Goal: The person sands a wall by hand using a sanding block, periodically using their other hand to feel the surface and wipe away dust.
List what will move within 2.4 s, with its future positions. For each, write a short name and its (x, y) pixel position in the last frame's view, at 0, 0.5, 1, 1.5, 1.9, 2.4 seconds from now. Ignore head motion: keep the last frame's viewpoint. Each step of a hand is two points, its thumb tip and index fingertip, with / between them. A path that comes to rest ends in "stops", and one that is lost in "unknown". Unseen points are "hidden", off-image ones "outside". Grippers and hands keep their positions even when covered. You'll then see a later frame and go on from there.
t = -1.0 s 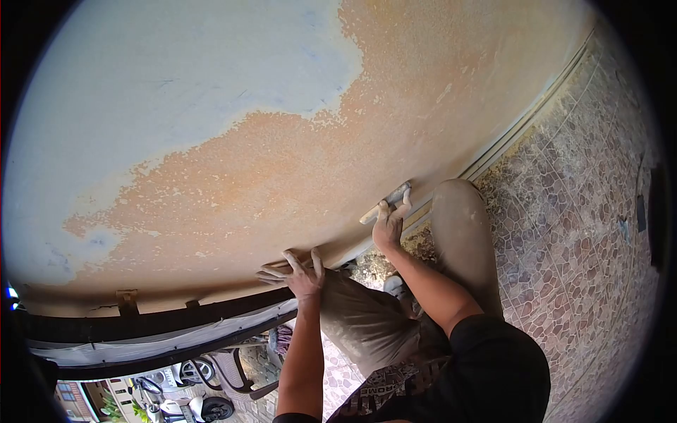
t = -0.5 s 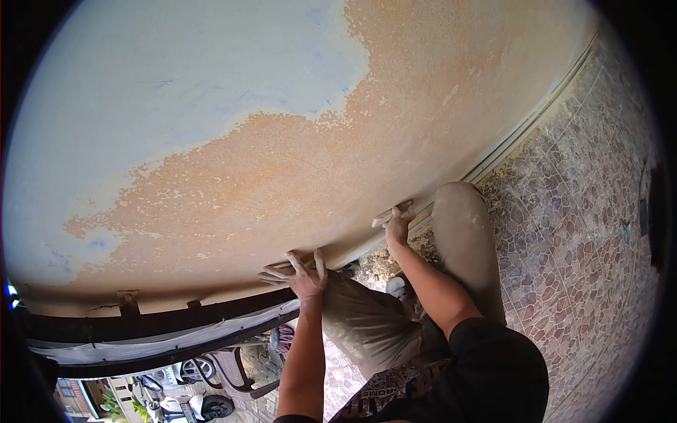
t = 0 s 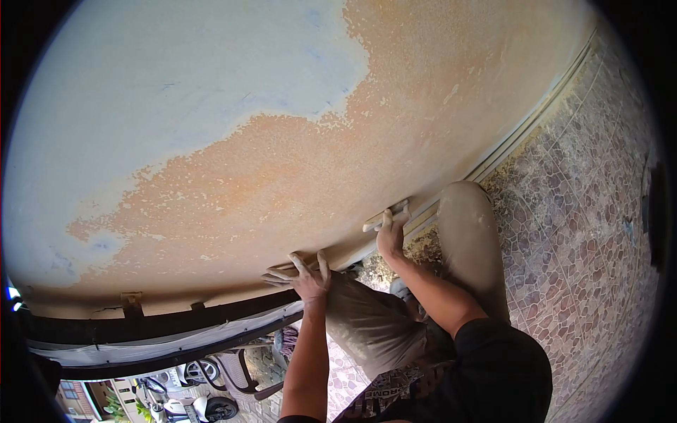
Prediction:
sanding block with sandpaper: (386, 216) (383, 210) (402, 210) (390, 207) (394, 211) (393, 200)
right hand: (386, 211)/(407, 205) (385, 207)/(409, 196) (405, 204)/(415, 205) (392, 203)/(403, 200) (395, 205)/(409, 206) (396, 191)/(416, 185)

